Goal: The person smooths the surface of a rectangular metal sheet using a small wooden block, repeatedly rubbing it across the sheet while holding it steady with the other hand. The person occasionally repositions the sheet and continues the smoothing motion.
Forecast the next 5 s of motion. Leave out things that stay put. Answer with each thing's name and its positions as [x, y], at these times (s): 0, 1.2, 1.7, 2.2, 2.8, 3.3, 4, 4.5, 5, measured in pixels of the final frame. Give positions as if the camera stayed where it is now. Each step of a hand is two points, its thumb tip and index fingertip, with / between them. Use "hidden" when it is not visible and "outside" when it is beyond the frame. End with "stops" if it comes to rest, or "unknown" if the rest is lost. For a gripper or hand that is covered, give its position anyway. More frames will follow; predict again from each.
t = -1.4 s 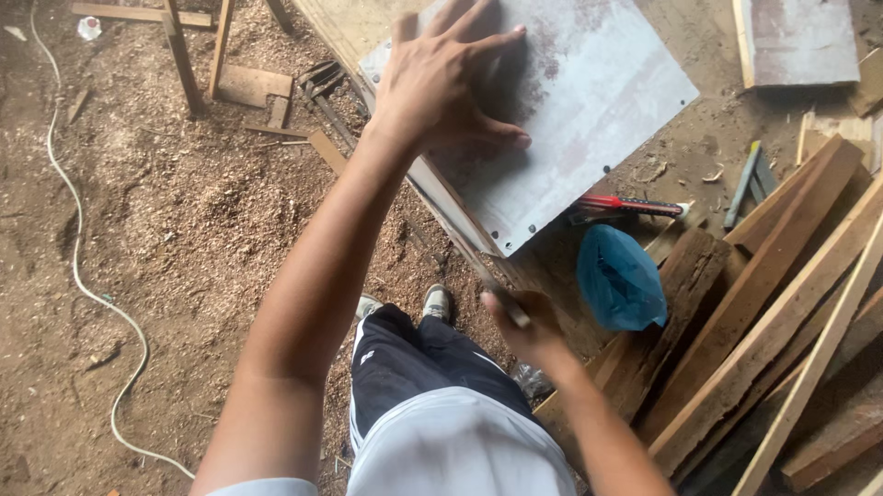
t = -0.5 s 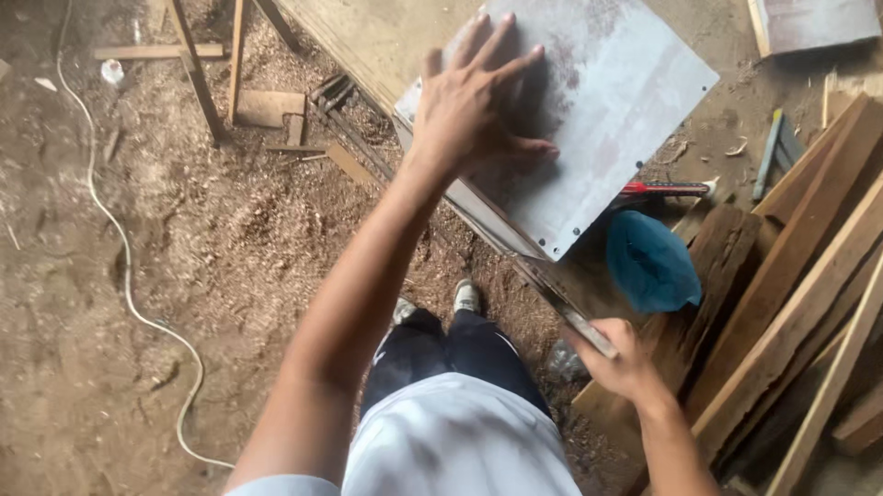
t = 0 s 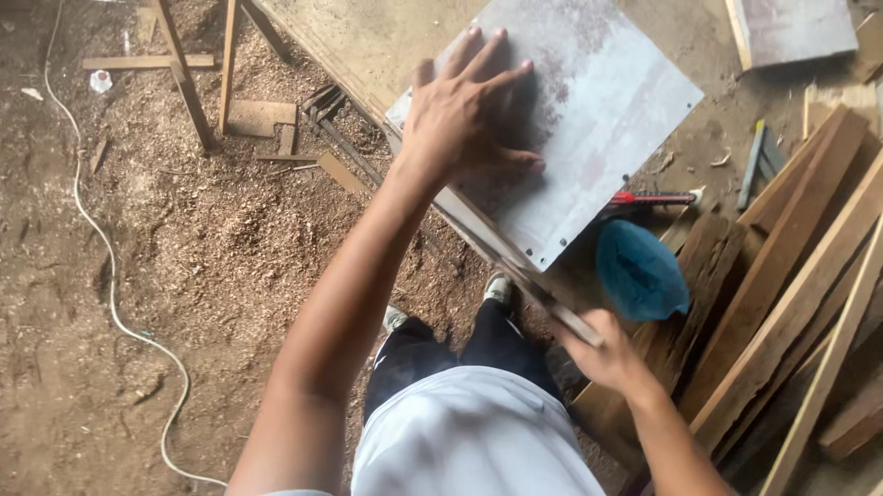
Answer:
long wooden-handled hand tool: [538, 296] [539, 296] [537, 307] [529, 294] [546, 296] [547, 295] [486, 257] [498, 260] [503, 263]
right hand: [546, 327]/[549, 335] [549, 332]/[553, 336] [548, 337]/[566, 359] [546, 327]/[547, 327] [558, 326]/[561, 331] [561, 330]/[568, 339] [512, 307]/[524, 317] [520, 299]/[517, 291] [523, 297]/[529, 293]

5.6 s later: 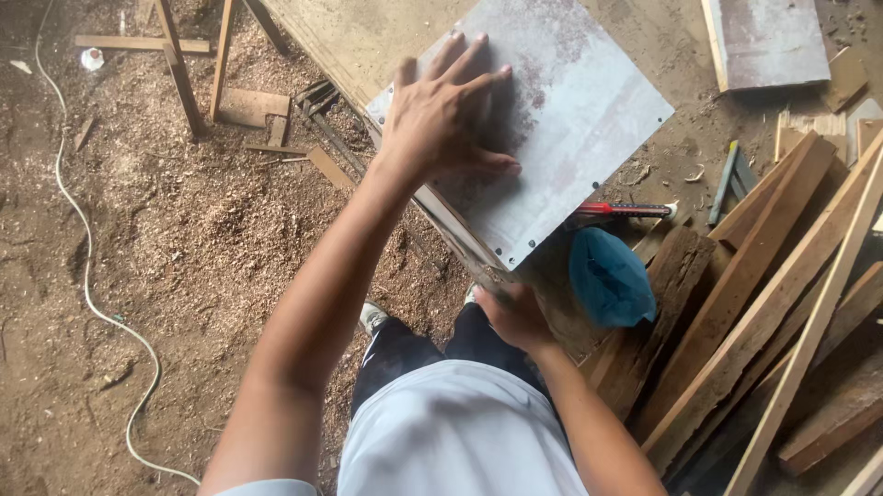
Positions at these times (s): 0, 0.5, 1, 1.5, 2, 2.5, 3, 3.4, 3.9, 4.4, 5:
grey sheet-covered box with screws: [520, 110] [523, 113] [523, 113] [529, 116] [522, 110] [522, 105] [532, 103] [541, 119] [543, 116] [542, 118] [536, 120]
long wooden-handled hand tool: [462, 255] [478, 273] [497, 285] [510, 295] [510, 294] [506, 305] [468, 275] [473, 270] [471, 270] [527, 288] [510, 288]
left hand: [509, 182]/[503, 70] [512, 180]/[503, 71] [513, 182]/[504, 70] [516, 185]/[511, 71] [512, 179]/[506, 65] [516, 172]/[505, 66] [523, 170]/[511, 63] [536, 181]/[522, 79] [534, 180]/[520, 79] [535, 184]/[522, 80] [521, 183]/[520, 82]
right hand: [478, 296]/[477, 279] [490, 308]/[494, 308] [505, 313]/[515, 323] [523, 329]/[520, 326] [523, 328]/[527, 333] [519, 337]/[527, 343] [476, 313]/[495, 327] [487, 300]/[504, 318] [478, 307]/[498, 323] [531, 310]/[530, 303] [525, 317]/[530, 322]

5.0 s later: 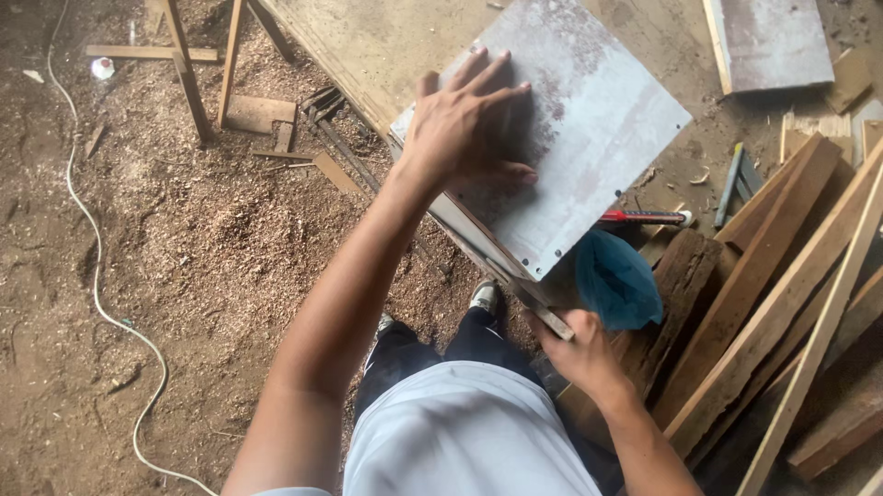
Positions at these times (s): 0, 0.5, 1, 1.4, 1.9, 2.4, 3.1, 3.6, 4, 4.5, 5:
long wooden-handled hand tool: [516, 289] [507, 280] [502, 279] [502, 274] [491, 276] [491, 272] [514, 286] [498, 277] [515, 288] [495, 282] [493, 266]
right hand: [532, 318]/[536, 323] [523, 317]/[526, 318] [516, 305]/[507, 290] [514, 304]/[523, 313] [505, 296]/[512, 289] [507, 307]/[505, 298] [525, 317]/[541, 325] [514, 307]/[526, 310] [540, 327]/[552, 336] [512, 302]/[519, 304] [503, 294]/[518, 301]

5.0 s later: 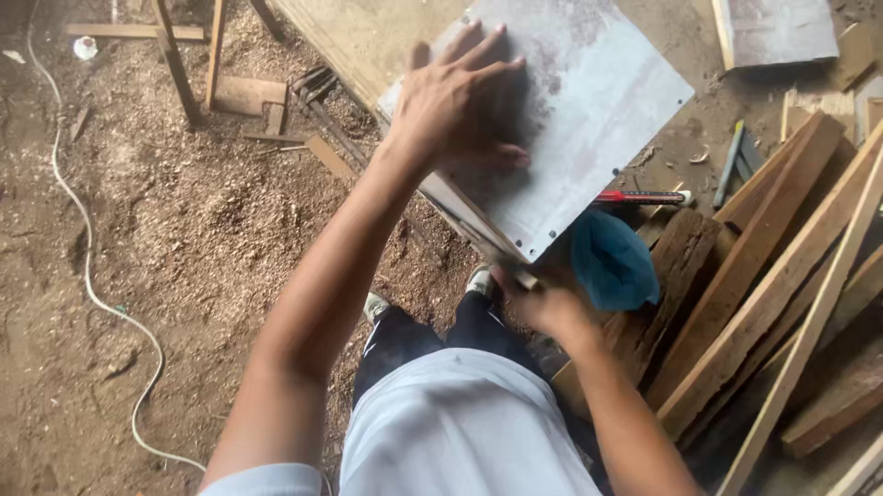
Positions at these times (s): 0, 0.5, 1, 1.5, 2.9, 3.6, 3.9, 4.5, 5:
long wooden-handled hand tool: [487, 248] [482, 241] [491, 258] [497, 262] [524, 284] [528, 282] [526, 279] [514, 292] [501, 265]
left hand: [514, 174]/[517, 62] [521, 167]/[527, 52] [524, 158]/[530, 50] [516, 170]/[518, 60] [523, 170]/[520, 59] [524, 173]/[529, 55] [524, 174]/[530, 58] [525, 168]/[525, 60] [549, 116]/[536, 37]
right hand: [497, 276]/[512, 283] [488, 272]/[495, 270] [509, 293]/[517, 290] [510, 288]/[514, 289] [541, 317]/[553, 324] [544, 309]/[545, 316] [551, 315]/[546, 301] [521, 325]/[555, 314] [510, 289]/[512, 290]

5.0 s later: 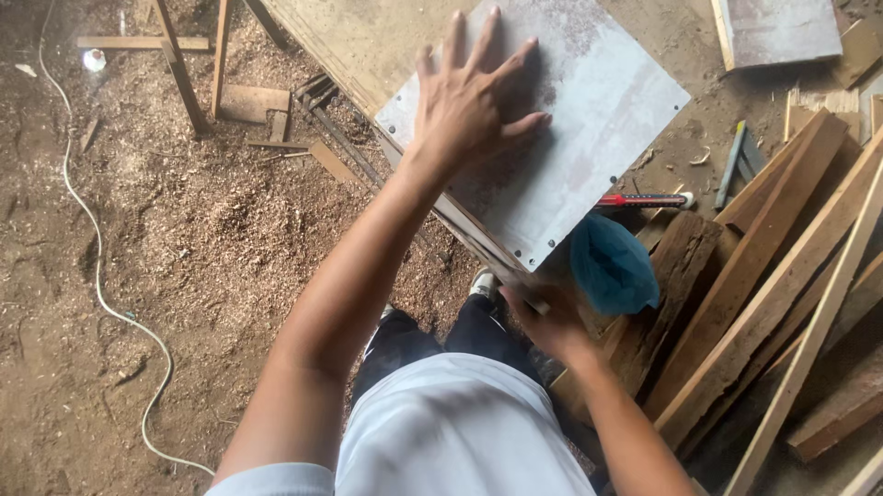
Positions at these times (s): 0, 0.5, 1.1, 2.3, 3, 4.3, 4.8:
long wooden-handled hand tool: [498, 270] [515, 276] [493, 286] [512, 288] [495, 279] [493, 277] [506, 298]
left hand: [540, 123]/[526, 45] [553, 141]/[541, 39] [537, 145]/[531, 44] [483, 115]/[433, 52] [525, 104]/[471, 18] [532, 112]/[490, 20] [537, 114]/[494, 20]
right hand: [507, 295]/[509, 295] [527, 301]/[543, 308] [509, 323]/[513, 331] [522, 321]/[550, 342] [510, 320]/[523, 324] [510, 312]/[513, 319] [519, 329]/[527, 346]

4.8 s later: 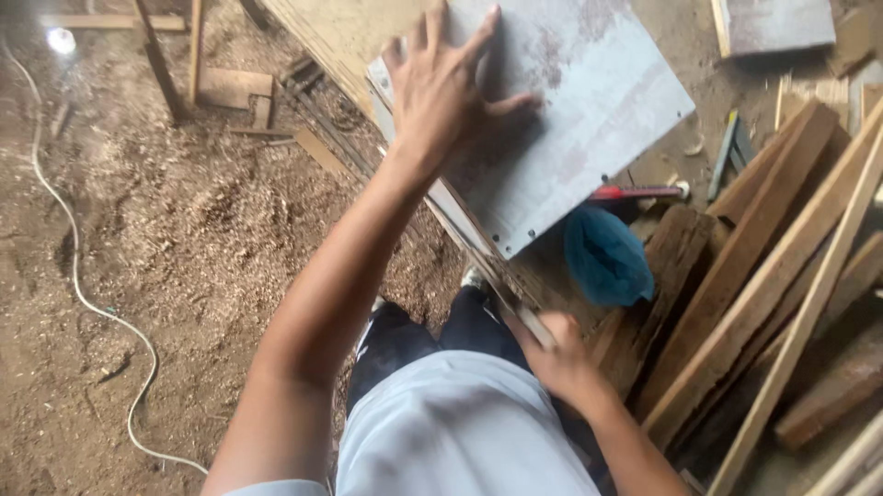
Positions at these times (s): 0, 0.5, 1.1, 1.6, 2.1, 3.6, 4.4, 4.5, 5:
long wooden-handled hand tool: [502, 293] [513, 303] [489, 276] [486, 270] [480, 272] [452, 233] [510, 305] [489, 280] [475, 270]
right hand: [516, 325]/[523, 342] [522, 334]/[531, 348] [503, 312]/[497, 314] [498, 299]/[504, 314] [491, 305]/[492, 313] [466, 276]/[469, 276] [518, 334]/[526, 348] [501, 319]/[495, 327] [482, 301]/[485, 311]

